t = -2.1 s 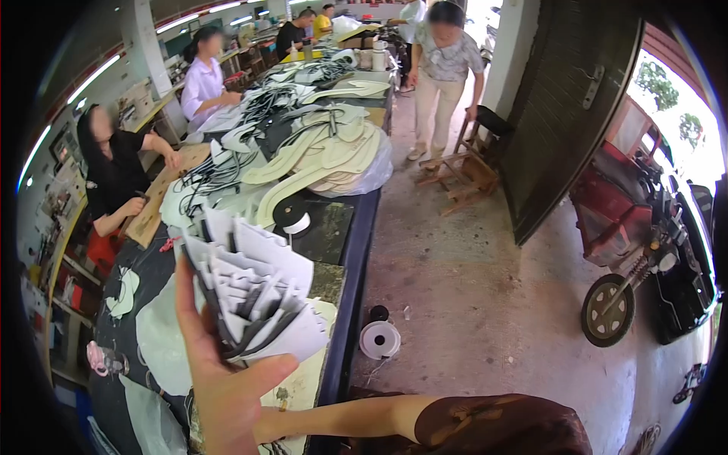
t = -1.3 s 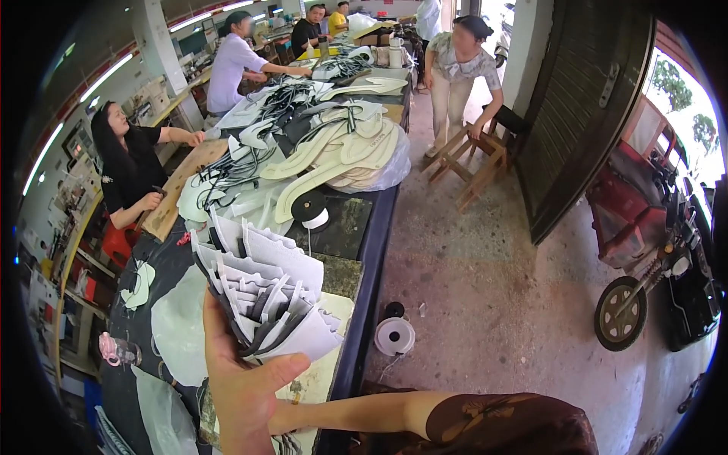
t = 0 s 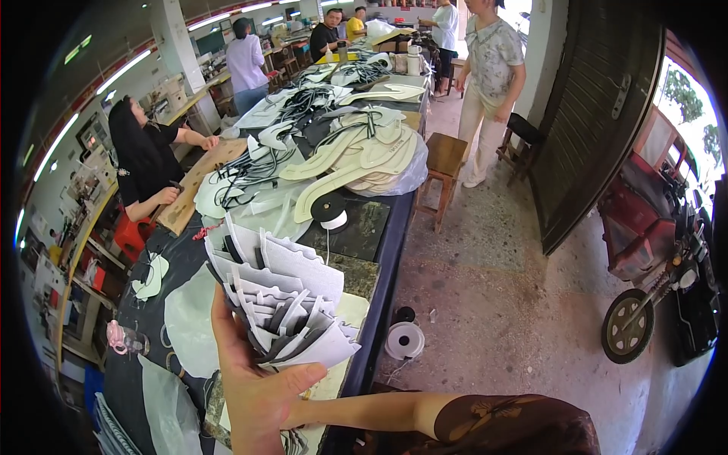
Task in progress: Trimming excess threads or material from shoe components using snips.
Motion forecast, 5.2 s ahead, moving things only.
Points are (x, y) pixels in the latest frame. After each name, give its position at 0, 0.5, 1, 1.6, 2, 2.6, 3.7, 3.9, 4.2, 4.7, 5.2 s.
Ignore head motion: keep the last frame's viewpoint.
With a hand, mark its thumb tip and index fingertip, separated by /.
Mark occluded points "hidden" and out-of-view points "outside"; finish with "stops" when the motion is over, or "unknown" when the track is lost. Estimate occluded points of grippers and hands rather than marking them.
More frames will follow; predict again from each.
bundle of grey and black shoe pieces: (282, 298) (284, 292) (289, 289) (315, 263) (305, 199) (353, 219) (325, 249) (315, 254) (308, 262) (297, 273) (287, 278)
left hand: (328, 366)/(230, 273) (332, 363)/(230, 264) (339, 361)/(236, 260) (364, 352)/(246, 232) (384, 331)/(230, 171) (397, 295)/(285, 197) (368, 320)/(259, 220) (363, 325)/(252, 225) (359, 332)/(247, 236) (355, 345)/(238, 245) (343, 348)/(233, 248)

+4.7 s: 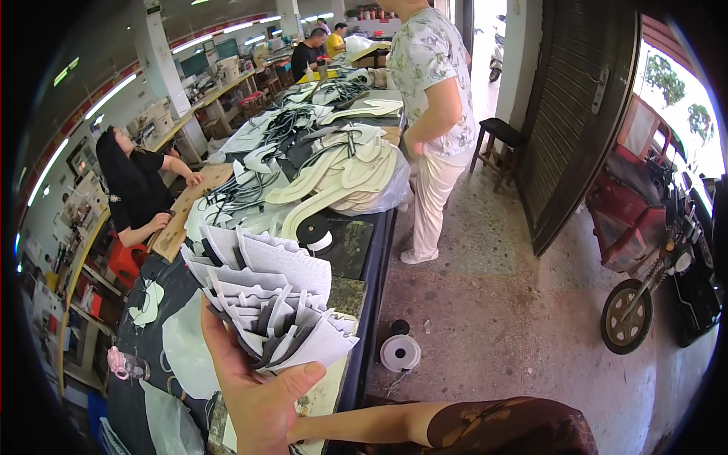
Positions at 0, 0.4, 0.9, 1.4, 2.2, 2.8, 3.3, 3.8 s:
bundle of grey and black shoe pieces: (271, 301) (263, 306) (262, 308) (266, 305) (274, 282) (270, 291) (226, 353) outside
black thread snips: hidden hidden hidden hidden hidden hidden (277, 438) (271, 424)
left hand: (326, 365)/(217, 277) (317, 368)/(213, 281) (317, 368)/(213, 285) (318, 368)/(213, 283) (334, 352)/(219, 262) (326, 360)/(219, 275) (281, 413)/(190, 334) outside

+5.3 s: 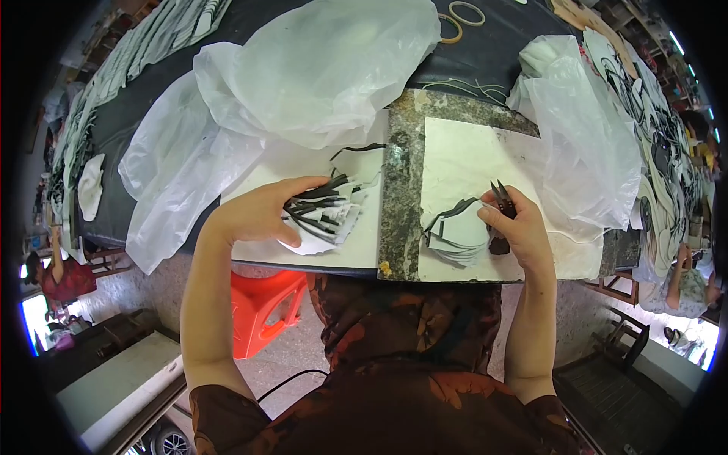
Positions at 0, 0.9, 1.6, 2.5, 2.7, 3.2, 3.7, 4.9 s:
bundle of grey and black shoe pieces: (325, 213) (313, 183) (338, 150) (344, 172) stops
black thread snips: (502, 200) (449, 193) (472, 182) (491, 188) (496, 194) (503, 195) (499, 194) (518, 198)
grey shoe piece with black trim: (455, 229) (455, 229) (455, 229) (455, 229) (465, 227) (466, 225) (465, 224) (471, 233)
left hand: (295, 244)/(325, 180) (332, 187)/(320, 133) (340, 164)/(345, 107) (418, 262)/(431, 250) (432, 265)/(444, 252) (441, 264)/(453, 251) (438, 267)/(449, 252) (427, 238)/(437, 233)
right hand: (481, 211)/(486, 203) (449, 211)/(454, 196) (460, 206)/(464, 195) (477, 203)/(477, 197) (481, 204)/(479, 202) (489, 202)/(486, 204) (484, 207)/(485, 209) (495, 208)/(496, 208)

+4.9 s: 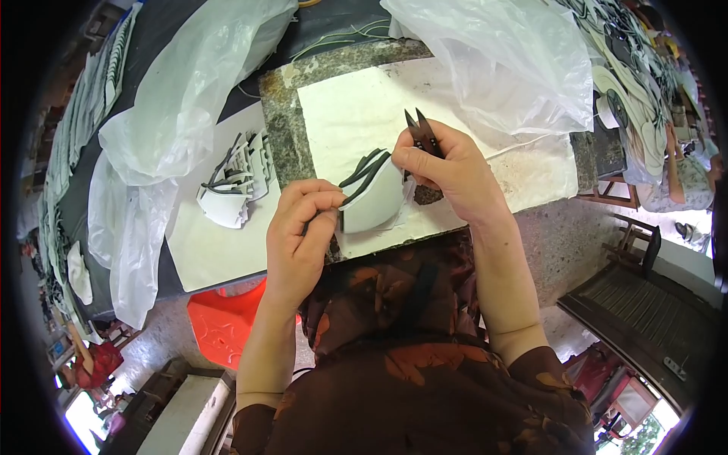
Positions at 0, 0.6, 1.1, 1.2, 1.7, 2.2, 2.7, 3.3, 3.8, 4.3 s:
black thread snips: (422, 134) (416, 144) (410, 144) (418, 139) (381, 189) (374, 191) (367, 190) (380, 155) (362, 162) (368, 146)
grey shoe piece with black trim: (371, 196) (370, 203) (367, 212) (355, 218) (337, 240) (346, 245) (354, 242) (350, 239) (347, 244) (353, 225)
left hand: (331, 215)/(342, 206) (341, 212)/(336, 212) (375, 189)/(371, 187) (367, 188)/(366, 185) (347, 212)/(351, 199) (356, 211)/(358, 192) (356, 204)/(356, 183) (356, 195)/(354, 174) (338, 195)/(330, 159) (339, 170)/(338, 177)
right hand: (395, 155)/(401, 155) (390, 165)/(397, 164) (397, 163)/(388, 162) (408, 158)/(393, 152) (396, 191)/(388, 176) (382, 199)/(385, 191) (376, 190)/(380, 190) (382, 172)/(374, 181) (348, 187)/(351, 185) (358, 172)/(361, 164)

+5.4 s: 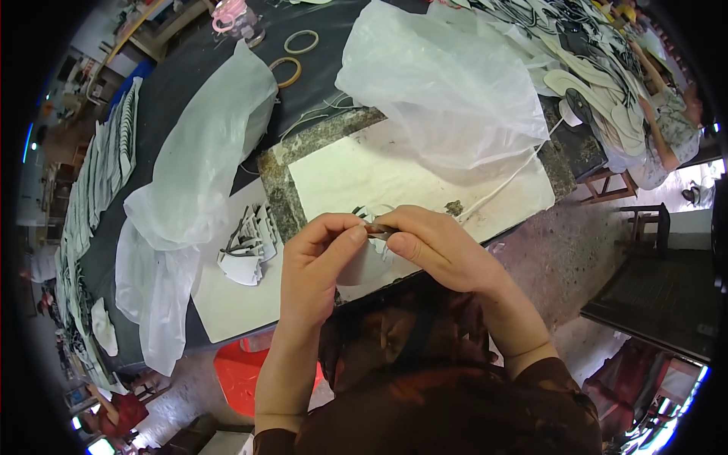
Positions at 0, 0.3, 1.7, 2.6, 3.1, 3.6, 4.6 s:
black thread snips: (379, 230) (378, 230) (401, 217) (406, 225) (392, 237) (387, 238) (384, 234)
grey shoe piece with black trim: (362, 260) (363, 263) (367, 251) (369, 241) (365, 268) (368, 265) (372, 260)
left hand: (358, 230)/(362, 223) (364, 236)/(367, 228) (348, 214)/(361, 201) (351, 248)/(357, 232) (365, 256)/(371, 239) (367, 251)/(374, 235) (370, 244)/(376, 231)
right hand: (390, 240)/(378, 227) (384, 238)/(375, 227) (378, 242)/(387, 236) (405, 231)/(399, 212) (393, 252)/(394, 232) (390, 255)/(392, 235) (390, 246)/(392, 232)

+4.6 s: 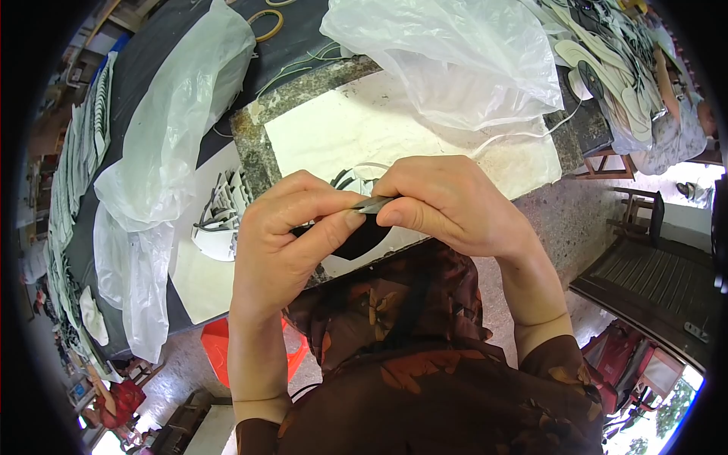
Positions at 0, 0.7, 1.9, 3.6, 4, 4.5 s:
black thread snips: (374, 205) (388, 181) (394, 175) hidden (341, 257) hidden
grey shoe piece with black trim: (359, 235) (362, 230) (232, 274) hidden hidden hidden
grey shoe piece with black trim: hidden hidden (340, 215) (339, 258) (334, 267) (329, 262)
left hand: (357, 217)/(364, 200) (355, 213)/(360, 198) (222, 292)/(226, 289) (336, 224)/(337, 223) (325, 223)/(327, 223) (306, 229)/(306, 228)
right hand: (382, 220)/(384, 202) (395, 185)/(382, 198) (397, 162)/(386, 191) (364, 270)/(351, 249) (352, 273)/(345, 252) (334, 269)/(333, 252)

